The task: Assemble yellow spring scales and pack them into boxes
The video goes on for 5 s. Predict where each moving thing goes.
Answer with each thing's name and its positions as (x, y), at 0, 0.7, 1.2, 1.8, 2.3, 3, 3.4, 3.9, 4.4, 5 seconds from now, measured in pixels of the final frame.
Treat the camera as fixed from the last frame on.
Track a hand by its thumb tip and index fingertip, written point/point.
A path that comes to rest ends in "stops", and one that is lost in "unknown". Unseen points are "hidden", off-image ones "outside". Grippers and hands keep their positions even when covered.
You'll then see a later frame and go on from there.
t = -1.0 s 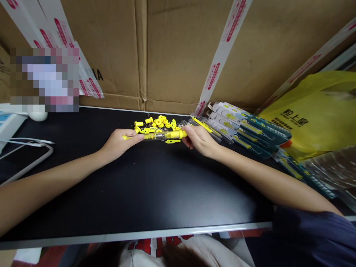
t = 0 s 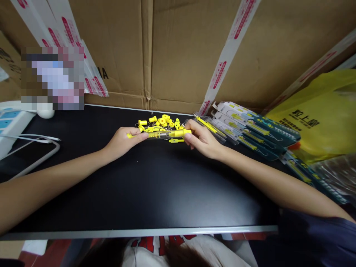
yellow spring scale: (159, 135) (160, 126) (158, 130) (162, 129) (167, 121) (160, 128) stops
left hand: (147, 135)/(133, 143) (142, 128)/(142, 115) (144, 130)/(140, 124) (139, 131)/(141, 115) (141, 130)/(143, 119) (144, 132)/(141, 124) (145, 133)/(141, 119) (143, 131)/(142, 129) stops
right hand: (183, 134)/(188, 137) (182, 130)/(188, 134) (178, 137)/(186, 139) (185, 126)/(188, 131) (191, 119)/(194, 125) (181, 132)/(187, 136) (180, 135)/(186, 138) (187, 127)/(187, 134) (182, 135)/(189, 127) (181, 140)/(187, 131)

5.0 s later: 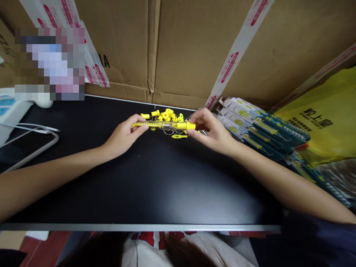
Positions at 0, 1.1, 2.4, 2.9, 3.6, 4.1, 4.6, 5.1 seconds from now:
yellow spring scale: (164, 125) (163, 126) (163, 124) (160, 123) (164, 120) (163, 121) (164, 120) (165, 118)
left hand: (147, 127)/(146, 125) (147, 127)/(146, 126) (147, 125)/(146, 123) (144, 124)/(134, 112) (143, 120)/(137, 113) (138, 117)/(137, 112) stops
right hand: (186, 136)/(193, 126) (190, 135)/(191, 129) (187, 130)/(189, 122) (184, 135)/(189, 126) (185, 131)/(192, 124) (184, 132)/(188, 125) (186, 130)/(191, 124) (189, 125)/(192, 120)

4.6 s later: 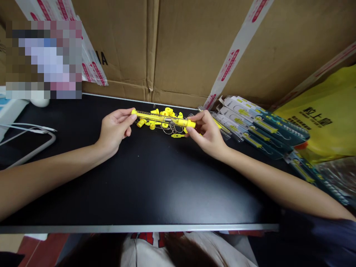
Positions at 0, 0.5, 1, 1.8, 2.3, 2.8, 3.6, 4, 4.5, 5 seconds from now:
yellow spring scale: (164, 119) (165, 117) (165, 120) (165, 119) (165, 119) (164, 120) (166, 119) (166, 120) (168, 118) (173, 118)
left hand: (138, 116)/(137, 110) (138, 116)/(137, 111) (138, 116)/(138, 110) (138, 118)/(132, 117) (139, 119)/(132, 117) (138, 119)/(132, 117) (140, 118)/(132, 117) (140, 120)/(134, 118) (140, 120)/(134, 118) (148, 127)/(140, 122)
right hand: (186, 129)/(191, 123) (189, 125)/(192, 120) (187, 130)/(192, 125) (188, 127)/(192, 122) (188, 128)/(193, 123) (188, 129)/(193, 124) (190, 126)/(194, 120) (189, 129)/(194, 124) (192, 125)/(196, 120) (198, 114)/(200, 110)

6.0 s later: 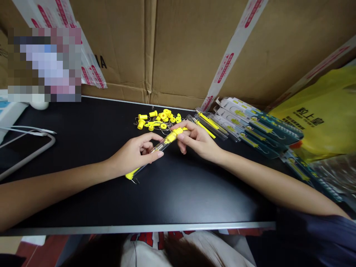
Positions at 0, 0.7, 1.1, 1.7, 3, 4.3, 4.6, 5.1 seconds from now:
yellow spring scale: (155, 153) (155, 153) (144, 135) (150, 139) (147, 145) (142, 143) (152, 138) (150, 147)
small metal ring: hidden hidden hidden hidden hidden hidden (186, 118) (178, 124)
left hand: (162, 155)/(163, 144) (165, 153)/(164, 144) (148, 126)/(150, 125) (155, 132)/(153, 130) (155, 135)/(150, 133) (154, 132)/(151, 131) (162, 119)/(159, 128) (166, 128)/(161, 134)
right hand: (178, 135)/(172, 131) (176, 130)/(171, 129) (184, 122)/(183, 124) (180, 132)/(180, 135) (189, 110)/(189, 108) (181, 113)/(183, 115) (185, 115)/(191, 117) (178, 125)/(183, 132)

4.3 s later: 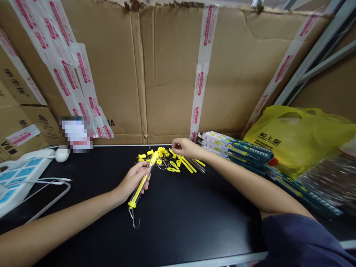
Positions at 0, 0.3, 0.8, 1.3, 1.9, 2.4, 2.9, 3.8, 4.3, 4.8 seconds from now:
yellow spring scale: (144, 179) (151, 174) (151, 182) (152, 185) (153, 189) (153, 192) (152, 191) (151, 189) stops
small metal ring: hidden (176, 154) (170, 160) (170, 163) (169, 165) (170, 165) (169, 165) (166, 165) (169, 163) (168, 163)
left hand: (152, 168)/(151, 167) (157, 157)/(156, 165) (161, 164)/(159, 169) (165, 166)/(162, 172) (167, 170)/(163, 174) (169, 174)/(165, 178) (166, 172)/(165, 178) (165, 164)/(164, 174) (165, 162)/(166, 178) (165, 161)/(164, 172)
right hand: (174, 150)/(175, 151) (175, 152)/(180, 152) (169, 161)/(176, 165) (168, 168)/(178, 167) (168, 162)/(175, 167) (170, 164)/(175, 168) (170, 165)/(176, 169) (164, 167)/(170, 168) (165, 170)/(172, 164) (165, 165)/(170, 168)

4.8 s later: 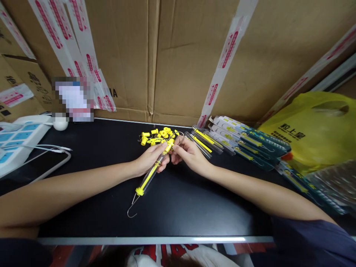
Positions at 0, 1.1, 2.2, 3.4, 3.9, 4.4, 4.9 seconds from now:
yellow spring scale: (155, 167) (154, 165) (155, 168) (157, 169) (157, 168) (160, 161) (161, 161)
left hand: (171, 141)/(169, 153) (170, 143)/(169, 155) (173, 147)/(171, 156) (177, 155)/(173, 163) (174, 151)/(175, 160) (169, 145)/(172, 149) (172, 147)/(173, 149)
right hand: (171, 145)/(176, 149) (170, 147)/(174, 153) (171, 145)/(176, 148) (175, 150)/(175, 153) (177, 143)/(175, 145) (186, 134)/(183, 148) (172, 151)/(179, 148)

